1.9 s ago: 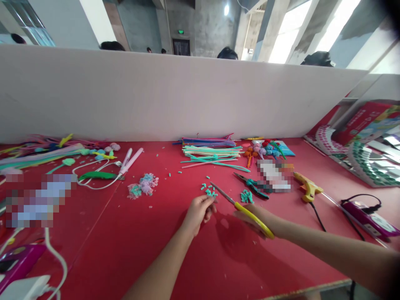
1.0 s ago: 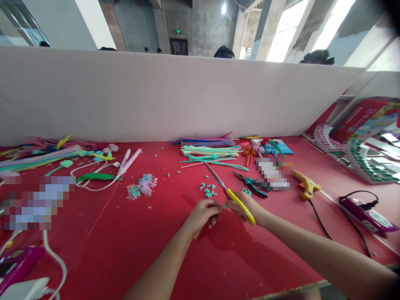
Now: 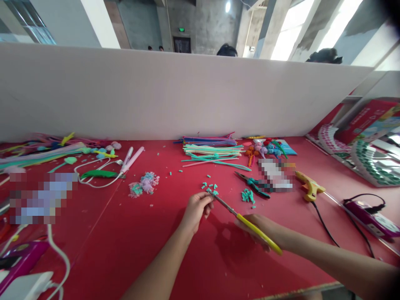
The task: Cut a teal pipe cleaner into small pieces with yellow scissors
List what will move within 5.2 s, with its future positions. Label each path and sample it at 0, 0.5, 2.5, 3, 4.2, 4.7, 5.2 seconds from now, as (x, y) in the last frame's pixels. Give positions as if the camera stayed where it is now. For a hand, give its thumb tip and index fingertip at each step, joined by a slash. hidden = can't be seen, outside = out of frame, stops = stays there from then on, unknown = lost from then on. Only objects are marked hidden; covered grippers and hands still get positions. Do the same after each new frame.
yellow-handled scissors: (241, 218) (240, 218) (252, 184) (251, 184) (240, 184) (233, 187) (233, 188)
small teal pipe cleaner piece: (181, 171) (181, 171) (181, 171) (194, 176) hidden hidden hidden
right hand: (240, 223)/(247, 234) (236, 225)/(255, 236) (245, 184)/(245, 197) (245, 185)/(245, 197) (237, 187)/(247, 193) (235, 191)/(241, 194) (234, 192)/(241, 194)

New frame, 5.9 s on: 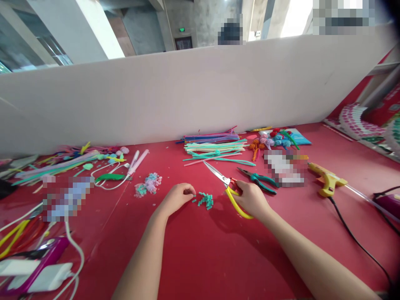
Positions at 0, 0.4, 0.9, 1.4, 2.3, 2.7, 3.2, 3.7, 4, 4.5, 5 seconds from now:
yellow-handled scissors: (229, 187) (229, 191) (228, 192) (228, 188) (226, 205) (224, 206) (224, 207) (224, 207) (232, 195) (239, 188) (226, 202)
small teal pipe cleaner piece: (194, 195) (221, 193) (224, 198) (215, 191) (198, 178) (196, 179) (196, 179) (196, 179) (215, 186) (225, 197) (200, 179)
left hand: (195, 195)/(196, 195) (219, 195)/(217, 192) (227, 201)/(226, 200) (223, 195)/(223, 195) (199, 183)/(200, 183) (198, 183)/(199, 186) (197, 183)/(199, 186) (197, 183)/(198, 185) (212, 190)/(214, 189) (226, 199)/(227, 201) (201, 185)/(202, 182)
right hand: (229, 192)/(238, 195) (226, 196)/(228, 197) (227, 198)/(233, 200) (227, 193)/(234, 196) (226, 208)/(234, 206) (222, 210)/(232, 210) (221, 210)/(232, 211) (221, 210)/(232, 212) (224, 201)/(231, 206) (230, 198)/(231, 201) (222, 209)/(234, 206)

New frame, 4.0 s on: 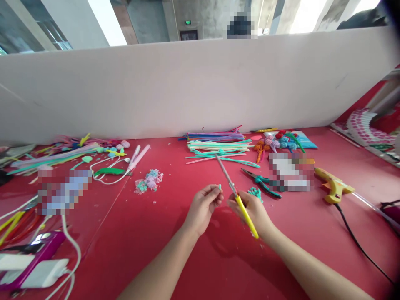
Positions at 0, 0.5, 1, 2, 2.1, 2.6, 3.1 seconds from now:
yellow-handled scissors: (238, 197) (245, 191) (231, 204) (229, 207) (229, 207) (242, 194) (240, 196)
small teal pipe cleaner piece: (220, 187) (231, 200) (205, 179) (202, 178) (202, 178) (228, 196) (230, 203)
left hand: (217, 191)/(220, 191) (231, 202)/(233, 203) (206, 185)/(207, 182) (204, 183)/(206, 183) (204, 183)/(206, 183) (225, 197)/(228, 198) (232, 205)/(232, 205)
right hand: (229, 203)/(236, 209) (235, 200)/(237, 203) (227, 211)/(238, 209) (226, 211)/(237, 211) (227, 211)/(237, 211) (233, 201)/(237, 207) (234, 203)/(237, 205)

